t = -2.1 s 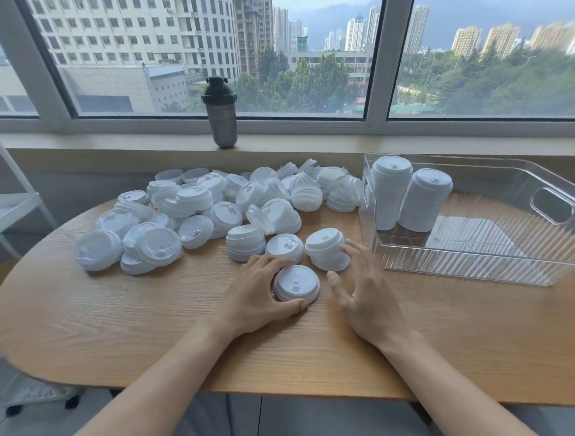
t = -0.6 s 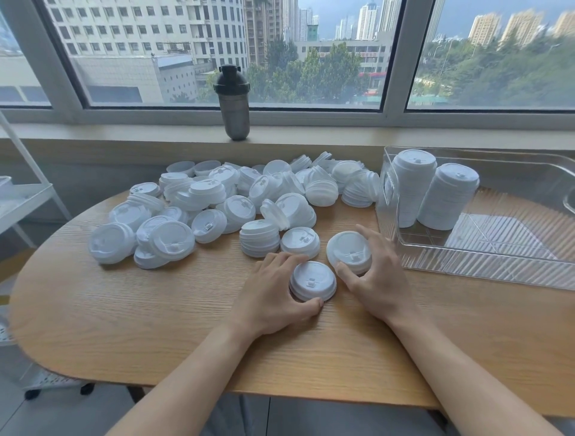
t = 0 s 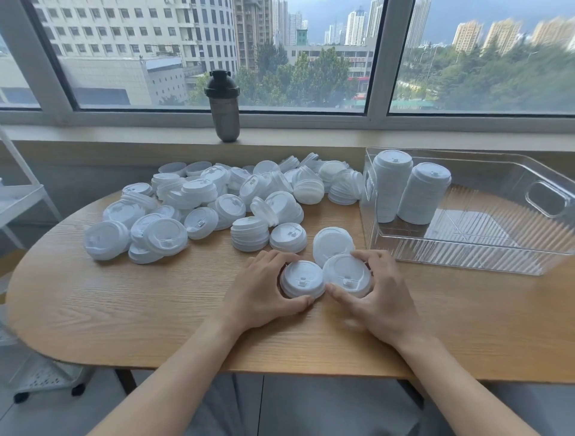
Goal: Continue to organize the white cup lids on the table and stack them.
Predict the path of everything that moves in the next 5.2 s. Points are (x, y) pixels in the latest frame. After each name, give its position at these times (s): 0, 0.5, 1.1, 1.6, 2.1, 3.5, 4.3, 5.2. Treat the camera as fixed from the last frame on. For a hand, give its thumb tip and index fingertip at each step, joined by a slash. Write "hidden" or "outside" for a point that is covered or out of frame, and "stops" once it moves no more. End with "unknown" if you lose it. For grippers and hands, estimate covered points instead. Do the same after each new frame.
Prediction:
stack of white cup lids: (302, 280) (298, 279) (335, 288) (338, 297) (308, 287) (319, 273) (325, 284) (299, 273)
few nested white cup lids: (347, 274) (348, 299) (346, 309) hidden hidden hidden hidden hidden
few nested white cup lids: (332, 245) (332, 245) (332, 245) (332, 245) (332, 245) (335, 295) hidden hidden
left hand: (314, 298)/(298, 259) (310, 297)/(294, 253) (344, 309)/(330, 267) (348, 321)/(336, 274) (314, 307)/(305, 260) (329, 293)/(314, 253) (336, 305)/(324, 261) (307, 293)/(299, 254)
right hand: (327, 288)/(350, 254) (343, 316)/(349, 274) (370, 292)/(361, 273) (354, 294)/(352, 285) (352, 286)/(355, 255) (342, 284)/(344, 255) (348, 275)/(345, 258) (323, 261)/(343, 223)

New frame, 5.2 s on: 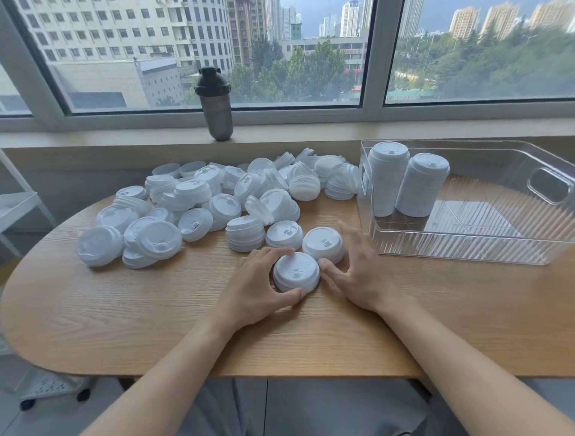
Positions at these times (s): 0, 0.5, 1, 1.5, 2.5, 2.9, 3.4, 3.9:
stack of white cup lids: (296, 272) (292, 271) (288, 262) (324, 275) (300, 275) (295, 277) (291, 269) (302, 255)
few nested white cup lids: (323, 245) (331, 244) (336, 284) (342, 298) hidden hidden hidden hidden
few nested white cup lids: hidden (323, 250) (323, 250) (323, 250) (323, 250) (323, 249) (337, 273) (341, 284)
left hand: (304, 292)/(295, 253) (301, 290)/(291, 250) (299, 283)/(281, 243) (337, 295)/(316, 251) (310, 297)/(299, 254) (304, 298)/(293, 255) (300, 289)/(287, 251) (313, 277)/(297, 240)
right hand: (320, 259)/(340, 219) (319, 260)/(341, 224) (323, 301)/(342, 266) (359, 268)/(349, 267) (335, 269)/(342, 246) (318, 259)/(334, 229) (327, 287)/(340, 255) (328, 301)/(337, 259)

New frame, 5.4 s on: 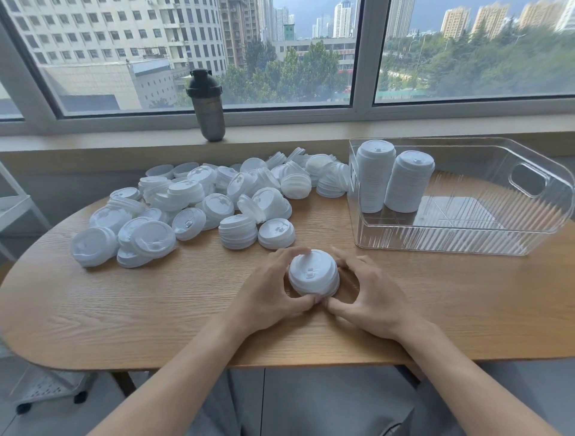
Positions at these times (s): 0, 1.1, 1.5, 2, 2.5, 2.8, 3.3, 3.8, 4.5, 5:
stack of white cup lids: (314, 272) (306, 265) (296, 257) (266, 256) (261, 263) (265, 266) (262, 262) (283, 254) (311, 266) (293, 264)
few nested white cup lids: hidden (320, 284) (318, 279) (313, 266) (321, 259) (320, 260) (314, 267) (314, 272) hidden hidden
left hand: (320, 297)/(311, 249) (312, 287)/(301, 244) (304, 279)/(291, 240) (275, 278)/(261, 241) (265, 286)/(254, 244) (270, 289)/(259, 249) (272, 284)/(255, 245) (293, 275)/(272, 236) (327, 284)/(303, 246) (303, 287)/(285, 245)
right hand: (325, 302)/(329, 245) (318, 293)/(321, 259) (320, 290)/(323, 259) (308, 282)/(324, 246) (318, 272)/(328, 240) (317, 274)/(329, 240) (308, 282)/(326, 247) (311, 284)/(323, 247) (328, 257)/(323, 245) (326, 256)/(325, 240)

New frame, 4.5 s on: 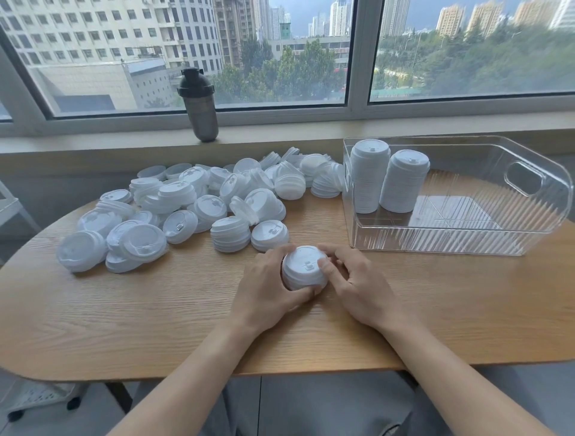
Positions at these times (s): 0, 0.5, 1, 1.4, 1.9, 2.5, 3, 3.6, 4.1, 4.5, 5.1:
stack of white cup lids: (305, 269) (286, 268) (245, 263) (244, 263) (246, 267) (290, 268) (310, 283) (289, 266) (286, 232) (289, 238) (248, 257)
few nested white cup lids: (270, 235) (270, 235) (270, 235) (283, 235) (313, 282) (317, 291) hidden hidden hidden hidden hidden
left hand: (321, 288)/(296, 248) (296, 291)/(278, 248) (255, 282)/(237, 238) (253, 281)/(236, 240) (256, 288)/(239, 242) (300, 293)/(282, 245) (317, 309)/(308, 256) (298, 290)/(280, 238) (290, 249)/(274, 211) (290, 258)/(281, 220) (253, 280)/(239, 235)
right hand: (321, 259)/(316, 247) (320, 258)/(319, 242) (264, 249)/(279, 215) (268, 250)/(289, 219) (293, 304)/(322, 268) (314, 303)/(323, 260) (328, 276)/(322, 261) (326, 262)/(324, 248) (305, 232)/(307, 213) (303, 234)/(299, 222) (290, 241)/(291, 231)

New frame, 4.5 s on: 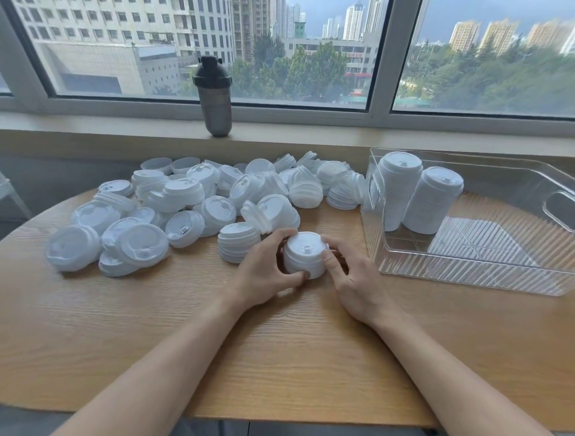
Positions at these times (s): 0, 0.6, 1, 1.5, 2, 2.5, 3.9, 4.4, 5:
stack of white cup lids: (305, 254) (260, 273) (202, 274) (199, 274) (260, 275) (294, 281) (304, 290) (302, 295) (304, 300)
short stack of white cup lids: (239, 243) (239, 243) (239, 243) (243, 243) (323, 283) (354, 291) (355, 276) (329, 270) (311, 278)
left hand: (305, 277)/(297, 233) (263, 300)/(252, 247) (210, 298)/(191, 242) (208, 294)/(188, 242) (272, 300)/(253, 247) (305, 306)/(287, 253) (315, 318)/(297, 264) (314, 304)/(292, 250) (312, 303)/(294, 252)
right hand: (324, 252)/(318, 238) (309, 259)/(309, 246) (234, 254)/(257, 239) (223, 253)/(255, 229) (312, 303)/(331, 260) (333, 309)/(371, 266) (345, 299)/(371, 260) (324, 290)/(341, 253) (308, 296)/(325, 253)

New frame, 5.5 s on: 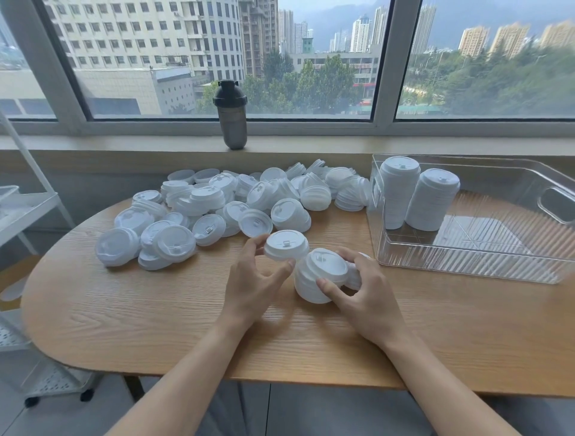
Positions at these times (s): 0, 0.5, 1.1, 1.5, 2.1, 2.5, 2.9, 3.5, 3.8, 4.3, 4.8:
few nested white cup lids: (286, 245) (277, 261) (276, 260) (276, 260) (276, 260) (276, 260) (276, 260) (279, 261) (280, 260) (298, 250) (313, 259)
left hand: (293, 262)/(273, 239) (287, 271)/(263, 248) (312, 281)/(301, 248) (315, 284)/(303, 244) (312, 275)/(294, 244) (316, 283)/(302, 253) (316, 283)/(299, 255) (275, 261)/(276, 241) (291, 271)/(275, 243) (301, 266)/(288, 230) (325, 282)/(303, 239)
right hand: (317, 281)/(334, 252) (312, 285)/(338, 255) (324, 287)/(327, 247) (311, 295)/(331, 246) (308, 297)/(330, 248) (326, 277)/(326, 252) (322, 276)/(325, 255) (316, 276)/(327, 253) (315, 279)/(327, 254) (327, 274)/(330, 249) (326, 267)/(327, 246)

